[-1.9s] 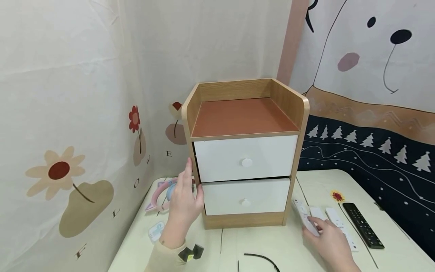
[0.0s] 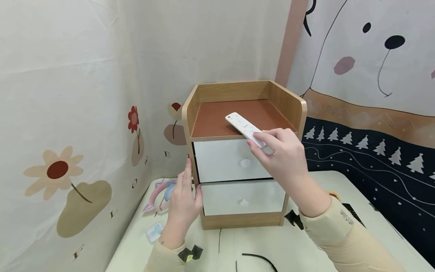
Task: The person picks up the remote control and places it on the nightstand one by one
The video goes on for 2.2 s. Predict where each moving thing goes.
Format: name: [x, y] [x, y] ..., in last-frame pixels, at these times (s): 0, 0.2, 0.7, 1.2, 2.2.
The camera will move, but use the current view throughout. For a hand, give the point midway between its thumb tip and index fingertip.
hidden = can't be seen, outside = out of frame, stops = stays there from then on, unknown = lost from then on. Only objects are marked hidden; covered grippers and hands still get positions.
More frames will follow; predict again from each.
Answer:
white remote control: [249, 132] [243, 129] [231, 122] [222, 117] [212, 111]
right hand: [246, 139] [239, 135] [228, 127] [218, 122] [208, 114]

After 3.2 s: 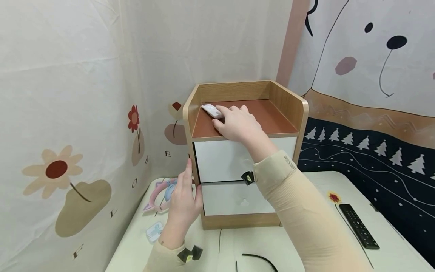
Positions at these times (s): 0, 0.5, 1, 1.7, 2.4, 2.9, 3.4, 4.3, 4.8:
white remote control: hidden hidden hidden hidden [315, 220] [315, 222] [317, 223] [317, 223] [317, 204]
right hand: [210, 113] [221, 120] [246, 142] [296, 186] [301, 210] [303, 217] [307, 222] [310, 223] [311, 207]

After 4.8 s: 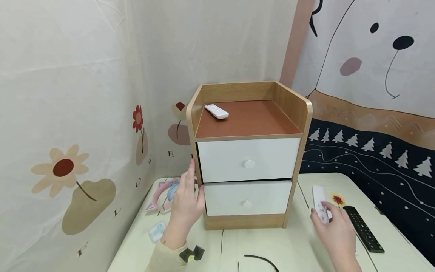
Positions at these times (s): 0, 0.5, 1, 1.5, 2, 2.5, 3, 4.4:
white remote control: [321, 206] [324, 180] [296, 140] [268, 125] [265, 122] [257, 124] [248, 118] [235, 112]
right hand: [315, 208] [318, 182] [291, 146] [264, 133] [261, 129] [254, 127] [245, 123] [229, 114]

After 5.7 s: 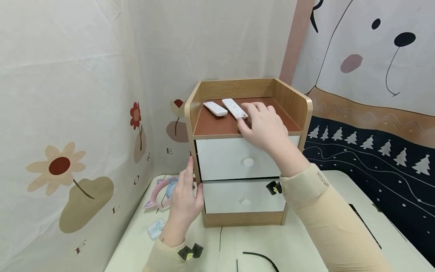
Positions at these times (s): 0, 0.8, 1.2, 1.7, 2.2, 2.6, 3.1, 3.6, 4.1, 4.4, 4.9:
right hand: [235, 113] [258, 135] [287, 157] [308, 183] [314, 200] [318, 208] [321, 217] [325, 222] [332, 227] [332, 228] [329, 221]

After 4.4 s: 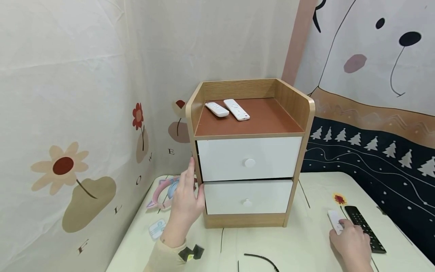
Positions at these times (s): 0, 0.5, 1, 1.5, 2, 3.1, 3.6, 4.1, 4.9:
white remote control: [338, 224] [337, 220] [331, 204] [335, 187] [309, 163] [280, 127] [275, 121] [265, 117] [260, 112]
right hand: [335, 230] [332, 223] [327, 207] [330, 190] [304, 169] [276, 129] [268, 128] [262, 123] [255, 116]

